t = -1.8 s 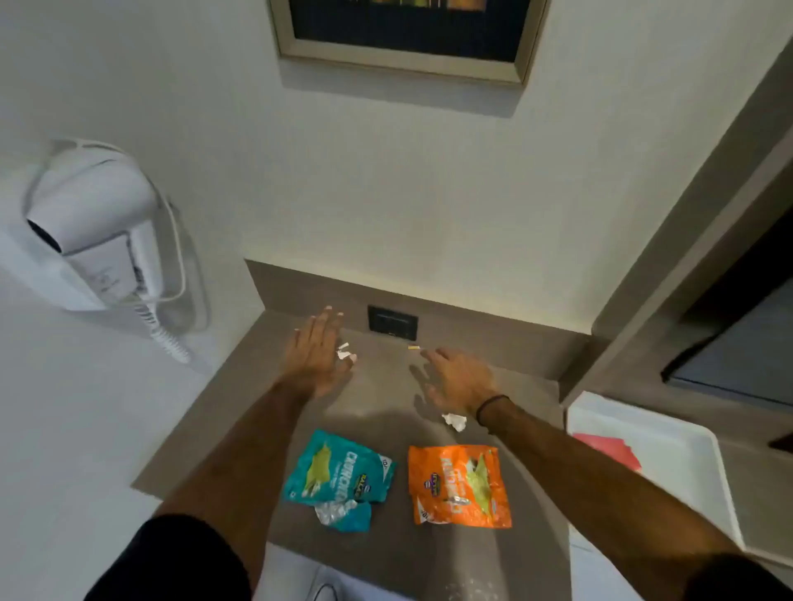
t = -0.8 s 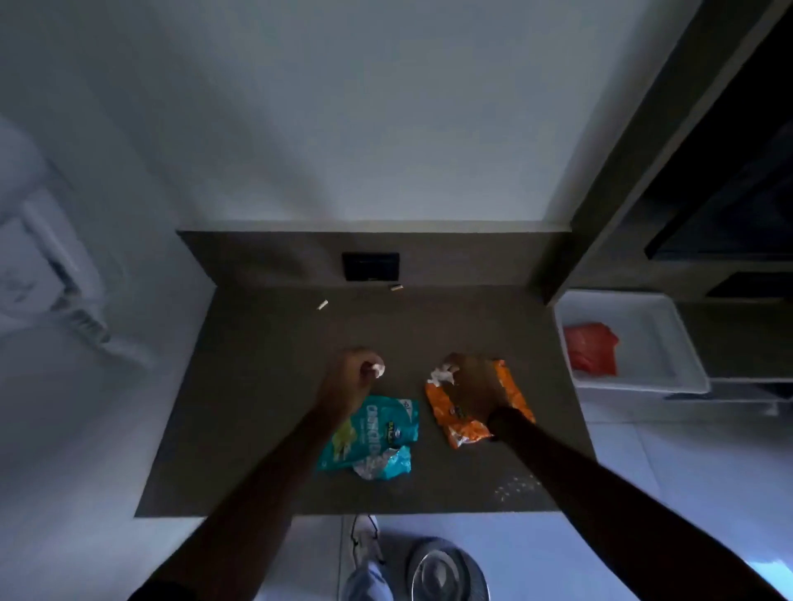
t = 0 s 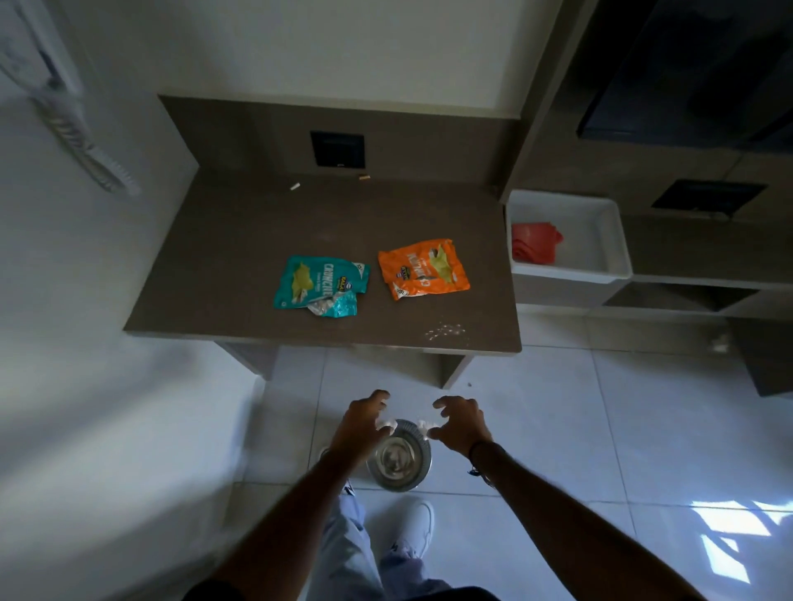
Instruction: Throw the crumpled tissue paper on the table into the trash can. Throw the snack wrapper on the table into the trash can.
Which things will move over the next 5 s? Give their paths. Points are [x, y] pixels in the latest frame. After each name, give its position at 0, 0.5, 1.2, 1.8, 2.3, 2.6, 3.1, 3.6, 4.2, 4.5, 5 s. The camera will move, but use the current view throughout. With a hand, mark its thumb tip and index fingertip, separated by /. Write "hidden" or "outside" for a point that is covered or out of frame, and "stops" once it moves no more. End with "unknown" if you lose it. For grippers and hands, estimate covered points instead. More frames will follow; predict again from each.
teal snack wrapper: [322, 285] [322, 285] [333, 273] [340, 264] [337, 269] [309, 275] [362, 315] [447, 408] [420, 441] [393, 455] [393, 455]
orange snack wrapper: [424, 269] [424, 269] [407, 270] [403, 261] [384, 233] [346, 254] [337, 264] [410, 363] [400, 445] [375, 454] [375, 454]
left hand: [393, 426]/[388, 398] [349, 361]/[347, 347] [309, 283]/[307, 268] [318, 263]/[314, 246] [314, 267]/[314, 248] [278, 249]/[286, 251] [304, 268]/[300, 261] [348, 320]/[334, 292] [349, 323]/[333, 294] [351, 324]/[334, 294] [319, 295]/[316, 273]
right hand: [431, 431]/[435, 408] [422, 357]/[423, 356] [418, 273]/[445, 258] [402, 273]/[452, 253] [410, 234]/[407, 234] [372, 249]/[375, 250] [364, 267]/[364, 263] [439, 357]/[433, 348] [414, 436]/[414, 432] [406, 439]/[407, 435] [383, 301]/[382, 285]

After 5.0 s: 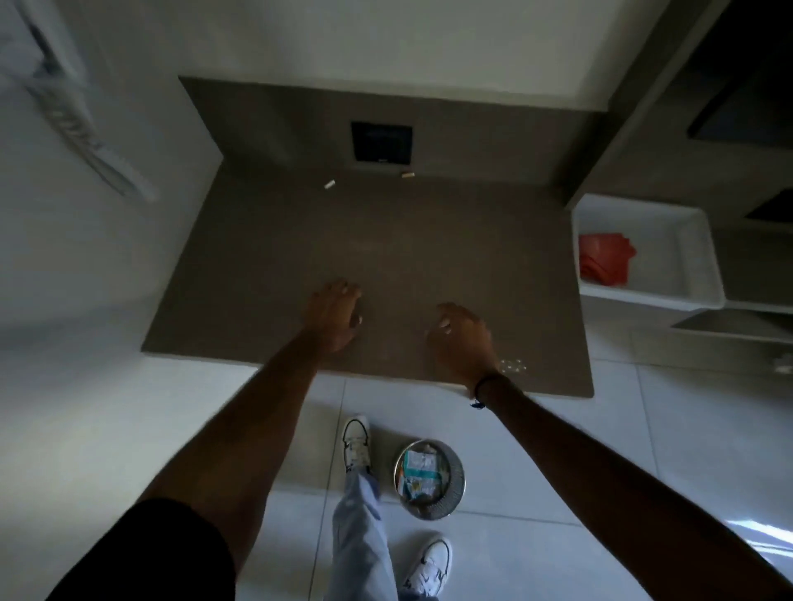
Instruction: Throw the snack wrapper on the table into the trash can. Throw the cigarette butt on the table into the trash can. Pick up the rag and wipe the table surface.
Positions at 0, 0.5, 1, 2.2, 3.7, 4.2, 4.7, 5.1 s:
red folded rag: [605, 258] [605, 258] [605, 258] [605, 258] [609, 258] [621, 226] [526, 282] [522, 290]
left hand: [358, 317]/[355, 290] [326, 204]/[324, 181] [324, 188]/[330, 190] [433, 456]/[435, 417] [604, 253]/[602, 228] [618, 227]/[611, 212] [532, 283]/[509, 275] [471, 346]/[470, 344]
right hand: [435, 332]/[433, 311] [405, 207]/[411, 177] [414, 184]/[417, 184] [471, 454]/[475, 452] [613, 258]/[614, 264] [633, 204]/[625, 198] [533, 281]/[540, 265] [551, 346]/[555, 347]

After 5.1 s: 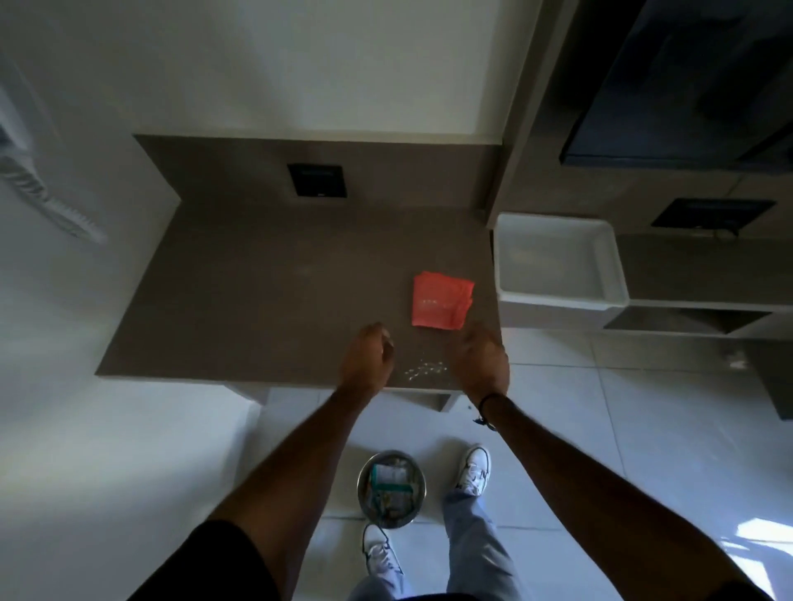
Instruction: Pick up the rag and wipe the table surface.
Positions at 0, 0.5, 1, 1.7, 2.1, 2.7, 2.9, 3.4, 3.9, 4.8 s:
red folded rag: [441, 301] [441, 301] [441, 301] [441, 301] [436, 300] [455, 343] [451, 359] [372, 436] [415, 348] [415, 348]
metal mesh trash can: [392, 488] [392, 488] [392, 487] [380, 482] [376, 472] [383, 457] [382, 452] [363, 451] [366, 456] [381, 485]
left hand: [386, 352]/[386, 350] [367, 481]/[360, 479] [366, 502]/[359, 499] [336, 486]/[327, 492] [331, 470]/[327, 483] [344, 453]/[340, 470] [344, 458]/[338, 469] [328, 466]/[322, 472] [325, 467]/[319, 476] [367, 509]/[364, 498]
right hand: [451, 347]/[458, 348] [415, 473]/[423, 465] [421, 490]/[423, 489] [423, 450]/[428, 434] [429, 337]/[437, 296] [453, 368]/[451, 333] [443, 391]/[452, 349] [375, 428]/[371, 411] [435, 356]/[448, 351] [410, 486]/[408, 473]

